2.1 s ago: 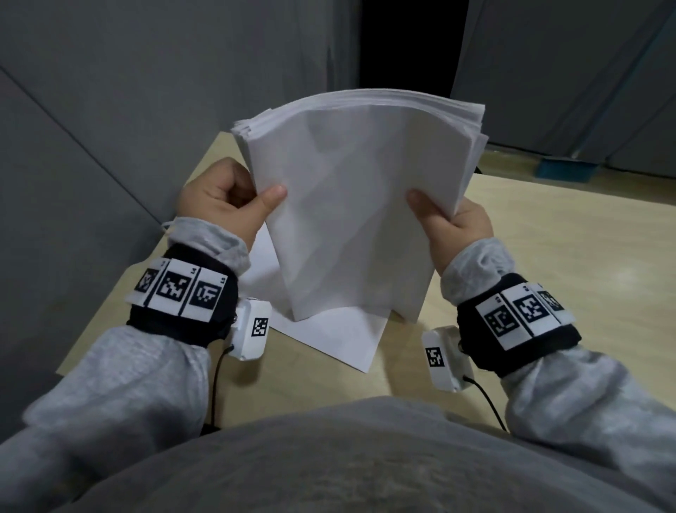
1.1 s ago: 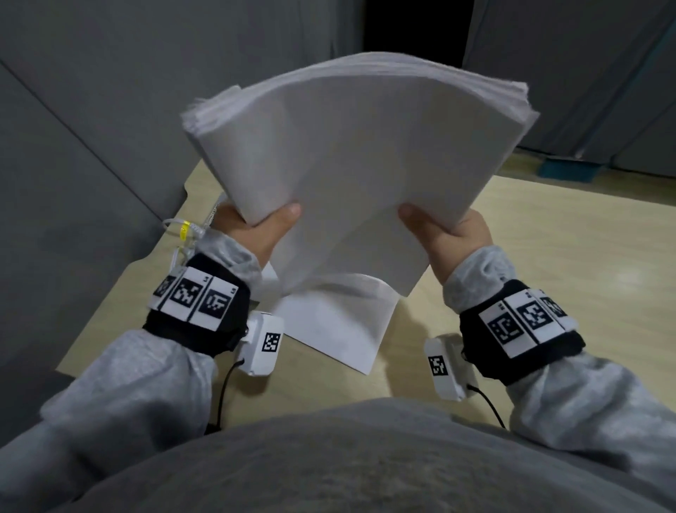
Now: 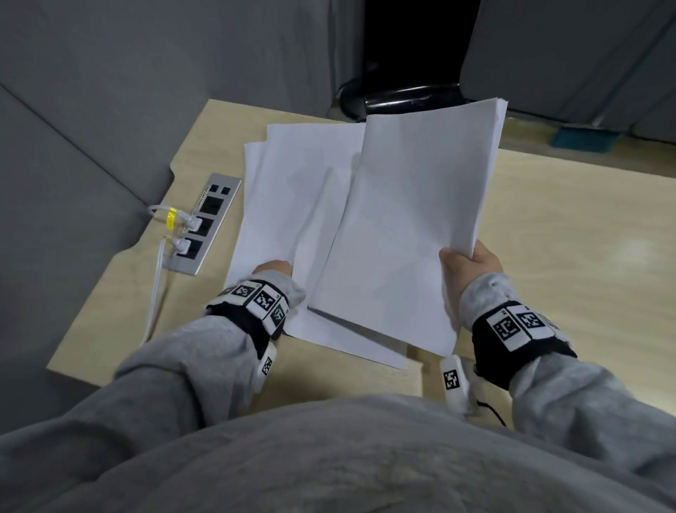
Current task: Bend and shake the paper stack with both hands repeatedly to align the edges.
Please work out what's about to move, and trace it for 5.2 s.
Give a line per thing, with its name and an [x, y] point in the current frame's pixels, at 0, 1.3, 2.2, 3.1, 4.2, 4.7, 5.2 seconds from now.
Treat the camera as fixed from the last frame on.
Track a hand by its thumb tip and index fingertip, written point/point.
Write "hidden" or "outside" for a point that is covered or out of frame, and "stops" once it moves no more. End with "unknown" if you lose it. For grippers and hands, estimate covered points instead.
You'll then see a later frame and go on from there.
white paper stack: [407, 225] [377, 263] [376, 160] [371, 181] [364, 169] [363, 148] [369, 156]
loose white paper sheets: [301, 227] [310, 252] hidden hidden hidden hidden hidden
left hand: [298, 290]/[281, 287] [297, 274]/[289, 278] [304, 243]/[304, 219] [297, 154]/[240, 110] [318, 203]/[294, 216] [307, 184]/[289, 200] [313, 190]/[289, 192]
right hand: [444, 252]/[443, 253] [419, 271]/[425, 265] [412, 222]/[461, 189] [450, 147]/[516, 83] [411, 222]/[413, 213] [433, 192]/[433, 163] [436, 182]/[465, 147]

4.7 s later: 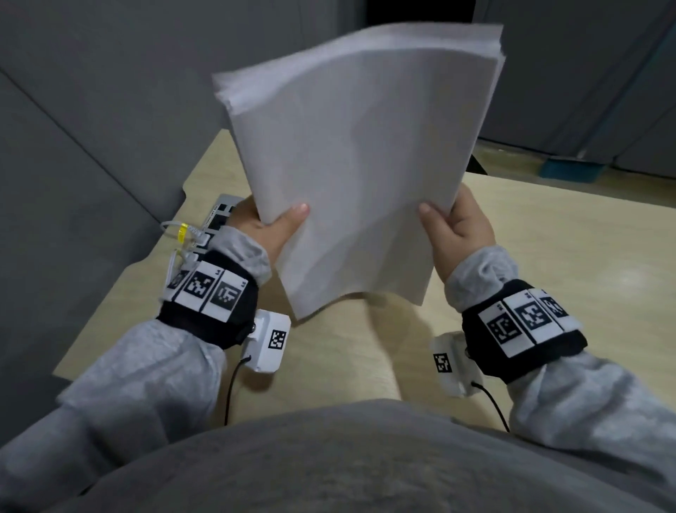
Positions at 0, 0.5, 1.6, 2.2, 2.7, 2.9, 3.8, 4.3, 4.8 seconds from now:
white paper stack: [359, 169] [364, 175] [350, 235] [358, 219] [359, 205] [352, 223] [353, 227] [362, 239] [377, 175]
left hand: [310, 199]/[294, 213] [315, 203]/[295, 205] [258, 230]/[253, 214] [282, 230]/[242, 224] [270, 224]/[238, 223] [286, 237]/[244, 235] [273, 231]/[247, 228] [318, 203]/[335, 202] [283, 146]/[271, 127]
right hand: [420, 207]/[420, 182] [422, 198]/[445, 168] [431, 187]/[429, 188] [438, 225]/[445, 216] [444, 221]/[450, 220] [423, 238]/[435, 230] [442, 236]/[480, 209] [380, 209]/[351, 186] [452, 154]/[448, 170]

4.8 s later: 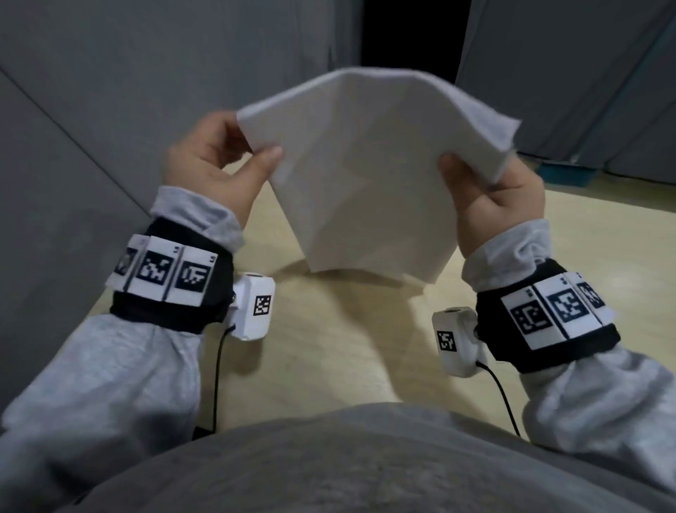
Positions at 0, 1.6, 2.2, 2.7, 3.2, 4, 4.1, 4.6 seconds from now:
white paper stack: [372, 175] [345, 260] [364, 198] [360, 224] [356, 234] [398, 275] [417, 271] [518, 271]
left hand: [279, 145]/[268, 127] [291, 230]/[311, 222] [254, 196]/[243, 191] [274, 234]/[242, 221] [284, 251]/[243, 250] [370, 227]/[379, 222] [374, 220]/[382, 218] [462, 236]/[476, 236]
right hand: [444, 154]/[441, 170] [395, 195]/[386, 172] [448, 202]/[449, 209] [437, 235]/[445, 236] [424, 252]/[437, 245] [454, 235]/[446, 232] [482, 237]/[483, 231] [645, 287]/[643, 282]

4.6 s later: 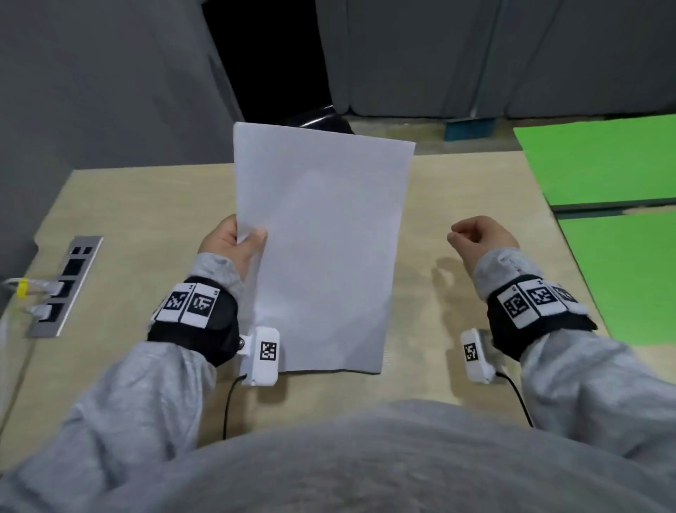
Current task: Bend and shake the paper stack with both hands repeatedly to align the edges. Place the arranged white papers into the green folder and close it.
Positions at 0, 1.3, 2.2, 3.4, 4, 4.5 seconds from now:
white paper stack: [319, 249] [250, 242] [179, 255] [301, 288] [309, 292] [309, 294]
green folder: [618, 217] [432, 234] [271, 285] [215, 288] stops
left hand: [259, 229]/[261, 227] [191, 229]/[194, 224] [90, 240]/[87, 235] [228, 304]/[234, 304] [167, 295]/[163, 286] unknown
right hand: [448, 232]/[448, 227] [377, 301]/[417, 259] [264, 219]/[223, 257] [337, 288]/[350, 274] [353, 304]/[374, 285] [352, 308]/[375, 289]

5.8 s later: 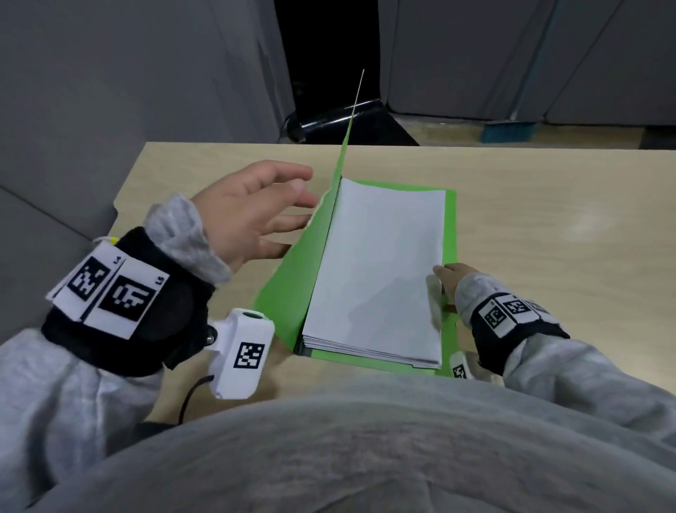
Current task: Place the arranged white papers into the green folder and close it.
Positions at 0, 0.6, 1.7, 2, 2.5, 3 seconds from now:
green folder: [314, 259] [386, 269] [285, 251] [250, 241] stops
left hand: [301, 183]/[315, 176] [337, 274]/[322, 265] [227, 279]/[220, 273] [195, 266]/[186, 261] [192, 270]/[183, 260] [196, 266]/[186, 256]
right hand: [435, 266]/[443, 273] [459, 244]/[456, 289] [348, 255]/[352, 246] [304, 244]/[313, 237] [310, 255]/[314, 254] unknown

